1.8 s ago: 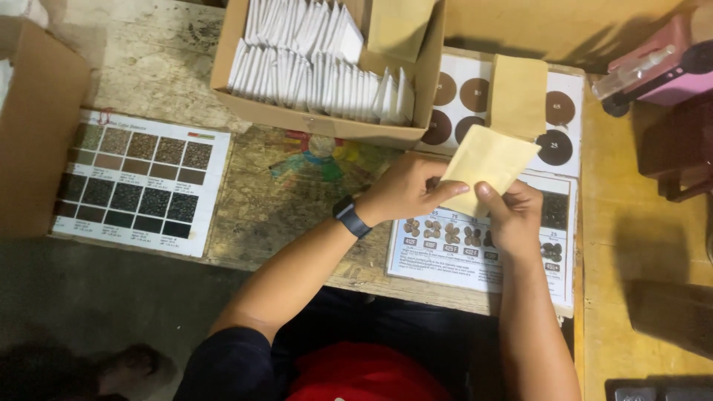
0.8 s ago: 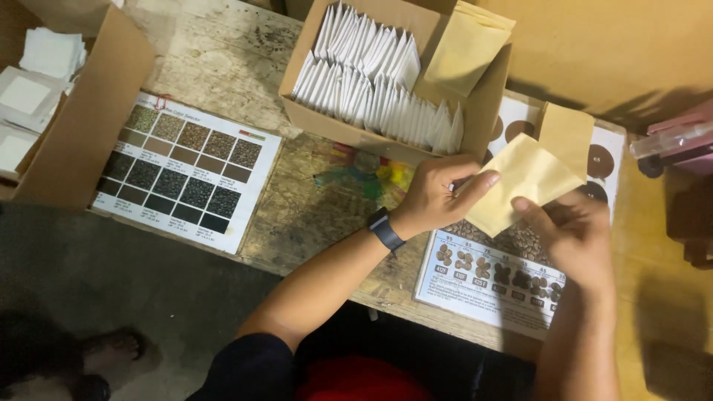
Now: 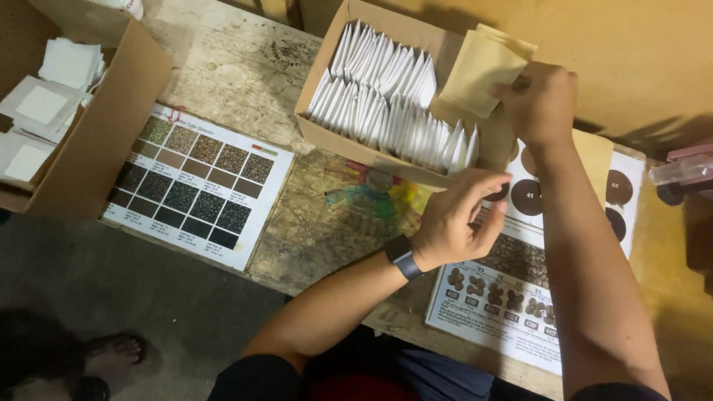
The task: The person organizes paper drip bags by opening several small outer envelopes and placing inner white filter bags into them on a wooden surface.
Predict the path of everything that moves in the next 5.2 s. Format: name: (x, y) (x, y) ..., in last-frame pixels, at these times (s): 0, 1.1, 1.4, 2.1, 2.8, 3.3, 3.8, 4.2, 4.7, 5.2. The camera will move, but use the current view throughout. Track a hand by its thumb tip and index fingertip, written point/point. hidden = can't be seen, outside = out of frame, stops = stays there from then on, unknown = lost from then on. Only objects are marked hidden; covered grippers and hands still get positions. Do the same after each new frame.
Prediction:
white drip filter bag: (472, 149) (472, 149) (472, 149) (468, 158) (565, 237) (546, 233) (541, 240) (534, 242) (530, 247) (530, 249)
left hand: (503, 205)/(507, 180) (507, 211)/(514, 201) (508, 214)/(514, 209) (511, 230)/(529, 229) (532, 254)/(537, 252) (530, 245)/(513, 242) (528, 244)/(529, 223) (530, 244)/(537, 231) (531, 241)/(536, 238) (526, 237)/(530, 237)
right hand: (491, 86)/(521, 104) (490, 95)/(491, 92) (487, 104)/(481, 87) (474, 123)/(471, 116) (601, 230)/(614, 217) (531, 245)/(529, 249) (524, 242)/(529, 241) (527, 244)/(533, 233) (539, 245)/(539, 240) (536, 248)/(542, 246)

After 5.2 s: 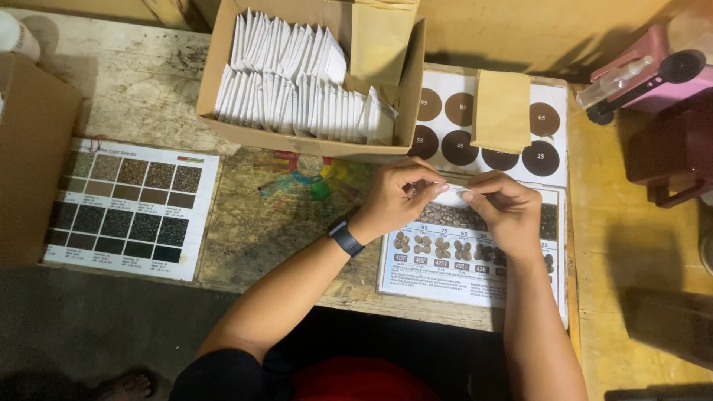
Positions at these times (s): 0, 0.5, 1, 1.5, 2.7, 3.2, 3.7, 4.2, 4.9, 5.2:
white drip filter bag: (452, 195) (457, 197) (451, 199) (452, 195) (468, 187) (471, 186) (471, 187) (468, 187) (455, 183) (455, 182)
left hand: (443, 184)/(447, 183) (439, 184)/(442, 181) (440, 188)/(441, 187) (442, 186)/(446, 183) (440, 191)/(440, 188) (440, 194)/(441, 190) (449, 201)/(449, 190) (455, 207)/(450, 200) (453, 193)/(430, 201) (450, 190)/(421, 203)
right hand: (462, 193)/(466, 190) (463, 194)/(462, 187) (457, 194)/(453, 191) (465, 192)/(457, 190) (488, 182)/(479, 176) (497, 181)/(484, 174) (492, 181)/(480, 174) (490, 180)/(477, 174) (456, 194)/(456, 191) (450, 200)/(451, 196)

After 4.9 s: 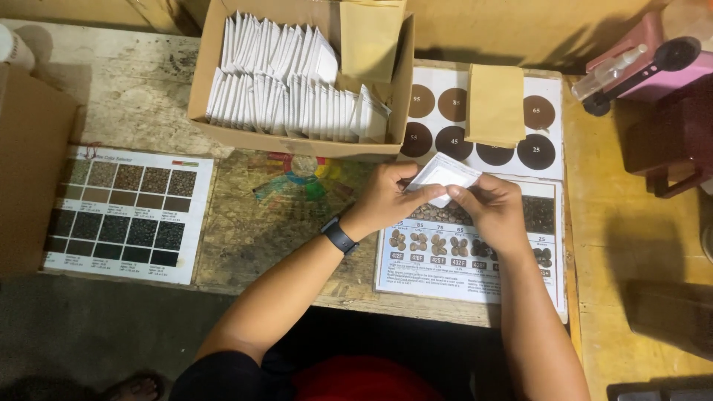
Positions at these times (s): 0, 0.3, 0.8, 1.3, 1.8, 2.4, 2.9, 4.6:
white drip filter bag: (443, 179) (443, 178) (439, 187) (441, 187) (456, 180) (461, 176) (458, 176) (456, 162)
left hand: (445, 189)/(423, 198) (441, 186)/(414, 200) (439, 185)/(418, 201) (447, 190)/(422, 204) (444, 189)/(421, 204) (445, 197)/(425, 197) (435, 200)/(430, 198) (442, 189)/(444, 167)
right hand: (449, 190)/(450, 187) (443, 196)/(444, 192) (425, 211)/(423, 207) (435, 201)/(433, 195) (458, 184)/(461, 174) (449, 183)/(452, 173) (432, 192)/(443, 164) unknown

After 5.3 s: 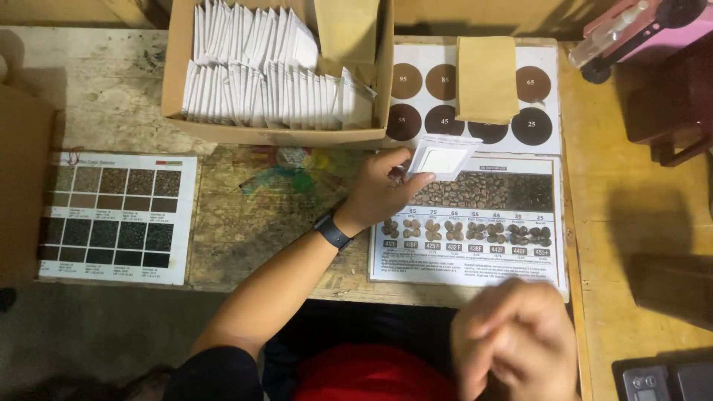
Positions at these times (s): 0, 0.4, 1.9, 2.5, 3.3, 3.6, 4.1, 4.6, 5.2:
white drip filter bag: (442, 158) (440, 158) (442, 185) (445, 178) (462, 170) (453, 171) (444, 176) (450, 177) (455, 173)

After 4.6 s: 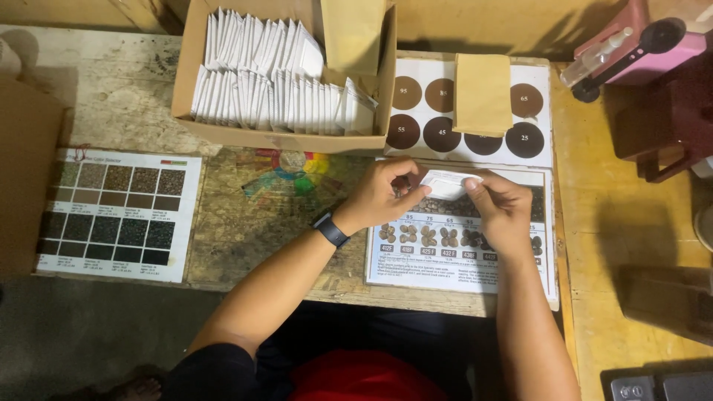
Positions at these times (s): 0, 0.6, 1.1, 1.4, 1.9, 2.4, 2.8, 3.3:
white drip filter bag: (447, 185) (451, 181) (447, 180) (445, 184) (438, 188) (426, 187) (427, 186) (432, 193)
tan paper envelope: (482, 95) (482, 95) (482, 95) (482, 95) (482, 95) (482, 95) (478, 92) (503, 70)
left hand: (428, 189)/(421, 188) (429, 193)/(418, 193) (428, 196)/(407, 200) (428, 197)/(411, 196) (421, 188)/(419, 186) (420, 180)/(425, 173) (418, 182)/(423, 172) (424, 194)/(428, 191)
right hand: (465, 182)/(458, 180) (452, 191)/(454, 182) (433, 199)/(434, 181) (435, 191)/(438, 197) (432, 195)/(435, 195) (472, 165)/(463, 160) (483, 131)/(478, 118) (499, 116)/(495, 115)

